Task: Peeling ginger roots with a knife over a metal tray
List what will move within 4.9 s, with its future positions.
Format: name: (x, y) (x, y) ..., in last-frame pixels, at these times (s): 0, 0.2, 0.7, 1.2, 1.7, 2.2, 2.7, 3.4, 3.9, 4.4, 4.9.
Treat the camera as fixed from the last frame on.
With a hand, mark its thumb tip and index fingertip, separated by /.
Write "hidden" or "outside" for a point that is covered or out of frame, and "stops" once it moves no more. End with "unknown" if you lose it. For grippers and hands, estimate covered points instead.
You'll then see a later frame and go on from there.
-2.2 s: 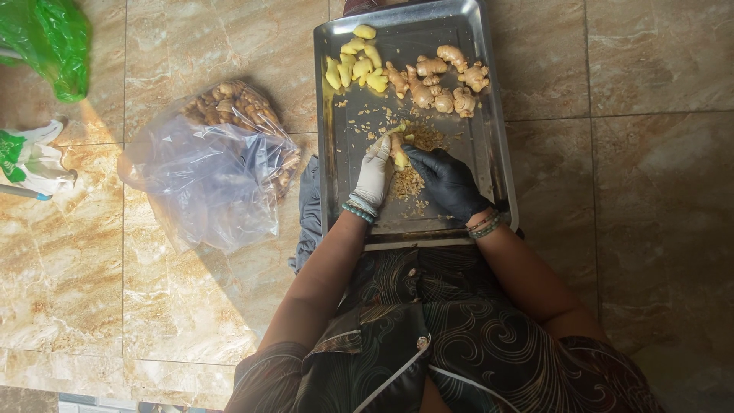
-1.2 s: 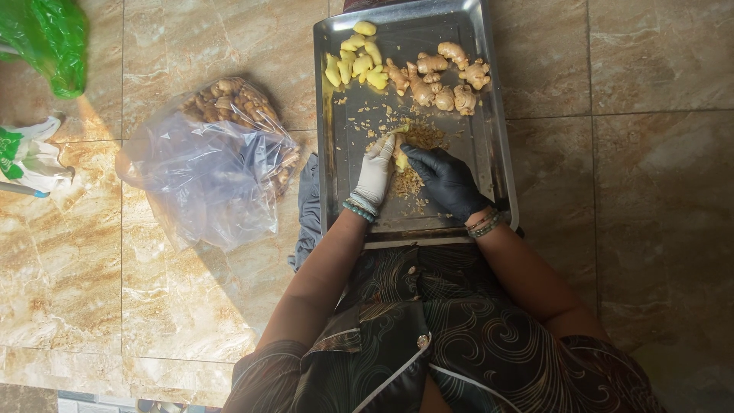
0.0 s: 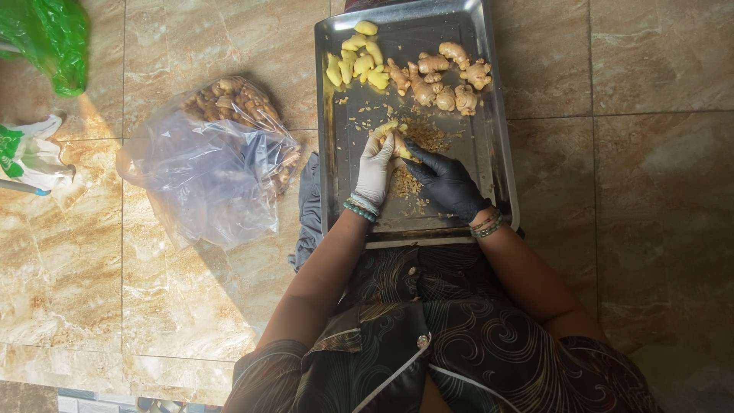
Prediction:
partly peeled ginger root: (397, 140) (397, 139) (394, 147) (396, 152) stops
left hand: (389, 137)/(390, 128) (391, 133)/(393, 126) (380, 132)/(396, 127) (392, 129)/(403, 133) (389, 132)/(397, 143) (394, 131)/(399, 141) (394, 130)/(399, 134) (393, 128)/(400, 131) (403, 127)/(407, 132) (403, 131)/(403, 133) (396, 129)/(401, 134)
right hand: (408, 168)/(407, 144) (408, 166)/(406, 149) (407, 171)/(404, 148) (409, 174)/(402, 153) (409, 171)/(398, 156) (412, 169)/(398, 152) stops

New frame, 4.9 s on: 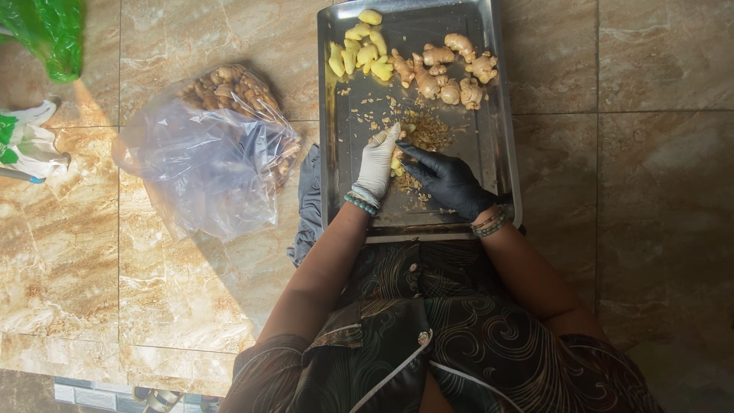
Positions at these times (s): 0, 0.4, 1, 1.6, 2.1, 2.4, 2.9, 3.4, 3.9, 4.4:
partly peeled ginger root: (398, 151) (398, 153) (400, 153) (400, 147) (399, 145) (399, 146) (402, 145) (392, 136) (399, 140) (401, 142)
left hand: (398, 125)/(403, 130) (397, 126)/(402, 133) (396, 126)/(400, 136) (396, 124)/(404, 129) (393, 125)/(400, 133) (393, 125)/(401, 134) (392, 126)/(401, 128) (378, 122)/(390, 114) (393, 126)/(400, 121) (394, 125)/(401, 122)
right hand: (407, 169)/(401, 147) (414, 163)/(402, 146) (420, 162)/(404, 146) (405, 175)/(399, 154) (415, 166)/(397, 151) (405, 169)/(397, 149) (419, 158)/(406, 132) (426, 163)/(405, 141) (406, 167)/(400, 147) (415, 161)/(407, 142)

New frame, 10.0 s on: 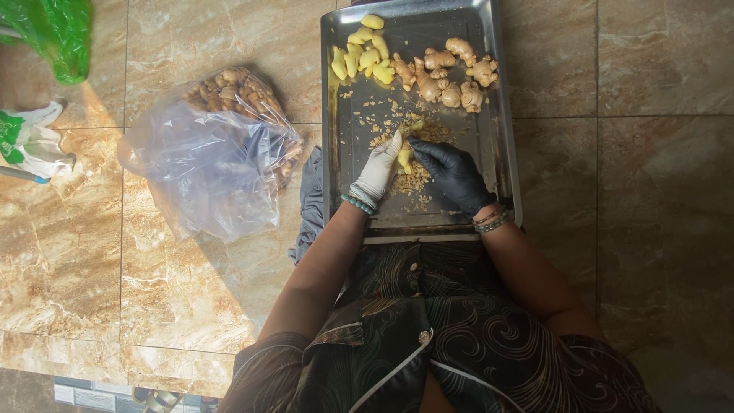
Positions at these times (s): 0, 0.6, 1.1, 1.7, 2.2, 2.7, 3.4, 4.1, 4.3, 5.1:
left hand: (397, 131)/(410, 144) (399, 130)/(411, 140) (396, 132)/(409, 140) (401, 132)/(409, 126) (405, 132)/(411, 125) (404, 132)/(414, 130) (397, 128)/(405, 121) (399, 130)/(409, 120) (398, 131)/(408, 121) (400, 133)/(405, 132)

